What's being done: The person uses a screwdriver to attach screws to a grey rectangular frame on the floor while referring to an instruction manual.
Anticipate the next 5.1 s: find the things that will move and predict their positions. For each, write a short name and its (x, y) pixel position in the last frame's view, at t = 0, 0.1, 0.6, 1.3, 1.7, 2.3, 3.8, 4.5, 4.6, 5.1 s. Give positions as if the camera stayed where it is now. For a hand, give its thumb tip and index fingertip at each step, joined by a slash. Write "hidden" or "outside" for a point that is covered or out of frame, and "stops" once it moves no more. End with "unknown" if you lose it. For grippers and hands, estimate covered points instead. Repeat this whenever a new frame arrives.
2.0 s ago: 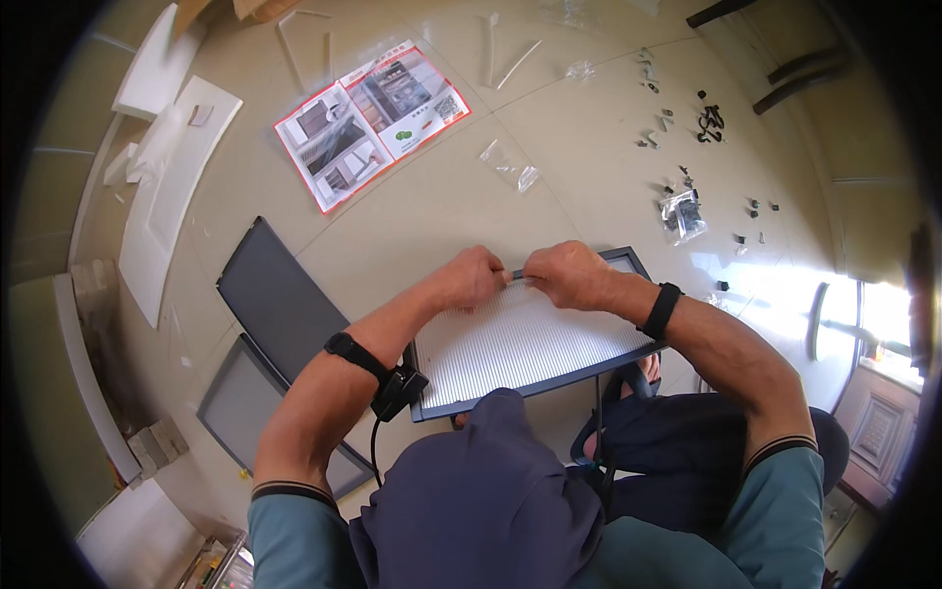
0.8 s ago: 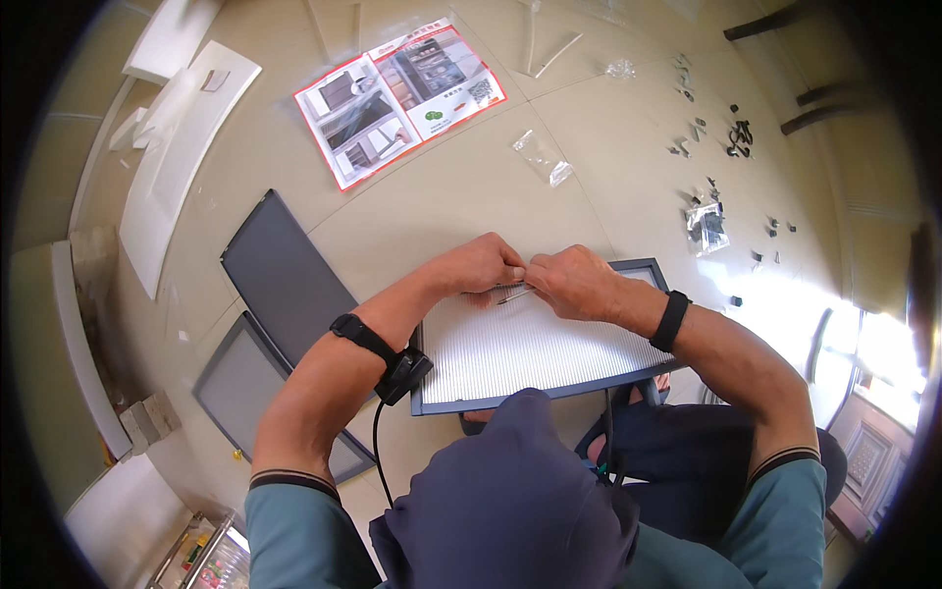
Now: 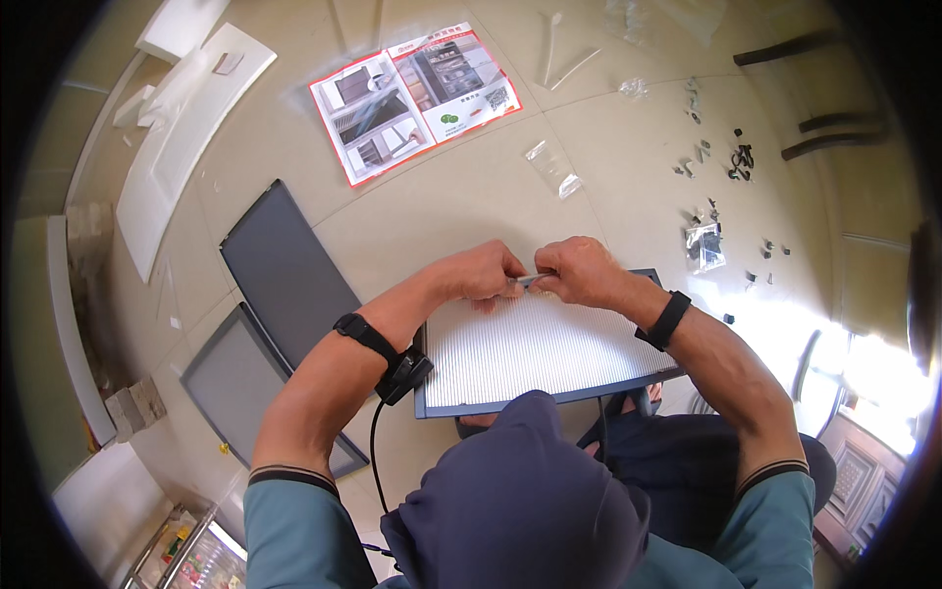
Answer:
grey-framed ribbed translucent door panel: (542, 345) (542, 344) (544, 349) (560, 318) (565, 314) (564, 313) (585, 305) (585, 299) (586, 300) (598, 302)
red-handled screwdriver: (539, 275) (542, 267) (541, 271) (592, 282) (560, 300) (549, 301) (572, 307) (569, 295) (573, 300) (559, 302)
left hand: (522, 288)/(520, 294) (524, 294)/(521, 295) (531, 299)/(519, 294) (525, 285)/(522, 289) (521, 283)/(520, 293) (521, 283)/(518, 294) (533, 282)/(524, 288) stops
right hand: (538, 287)/(546, 275) (537, 285)/(553, 270) (535, 294)/(555, 285) (605, 303)/(590, 275) (584, 334)/(577, 311) (571, 341)/(569, 312) (579, 305)/(567, 308) (583, 313)/(583, 310) (581, 304)/(581, 306) (568, 322)/(567, 303)

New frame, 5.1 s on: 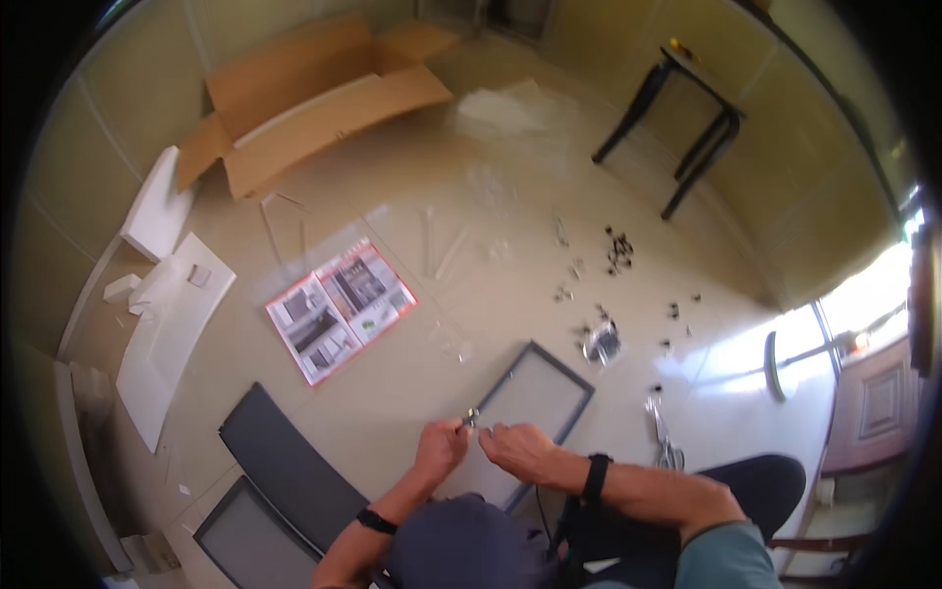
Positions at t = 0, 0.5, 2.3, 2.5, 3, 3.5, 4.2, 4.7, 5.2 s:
grey-framed ribbed translucent door panel: (523, 423) (520, 403) (514, 406) (514, 411) stops
red-handled screwdriver: (486, 433) (511, 406) (492, 412) (496, 428) (513, 438) (532, 436) (490, 425) stops
left hand: (469, 424)/(463, 430) (487, 402)/(484, 406) (470, 407)/(465, 411) (471, 422)/(466, 426) (474, 420)/(471, 421) (467, 414)/(462, 416) stops
right hand: (497, 445)/(493, 432) (519, 412)/(507, 411) (499, 424)/(495, 429) (494, 429)/(492, 439) (481, 419)/(485, 433) (513, 415)/(508, 425) (503, 440)/(497, 423) stops

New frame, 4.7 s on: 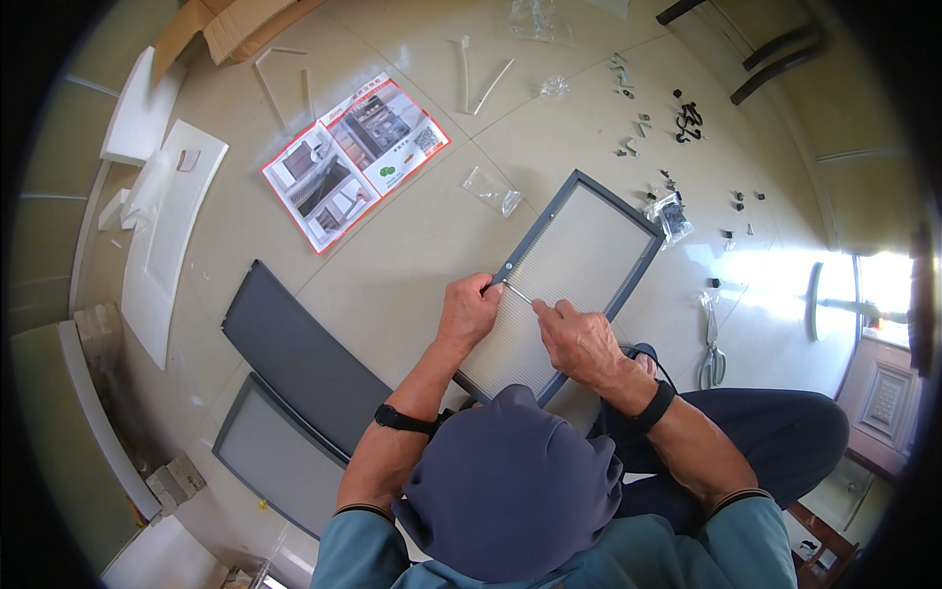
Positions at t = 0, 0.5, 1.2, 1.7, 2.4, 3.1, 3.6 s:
grey-framed ribbed translucent door panel: (559, 293) (561, 293) (563, 291) (558, 292) (563, 290) (495, 253) (480, 238)
red-handled screwdriver: (533, 305) (533, 302) (532, 302) (527, 303) (533, 298) (607, 225) (626, 251)
left hand: (499, 287)/(497, 286) (499, 286)/(496, 285) (499, 284)/(495, 289) (498, 284)/(494, 290) (500, 285)/(495, 290) (428, 267)/(425, 260) (427, 253)/(418, 243)
right hand: (547, 326)/(540, 303) (552, 328)/(541, 300) (534, 315)/(530, 286) (541, 324)/(522, 299) (533, 302)/(516, 296) (610, 225)/(591, 218) (625, 237)/(609, 230)

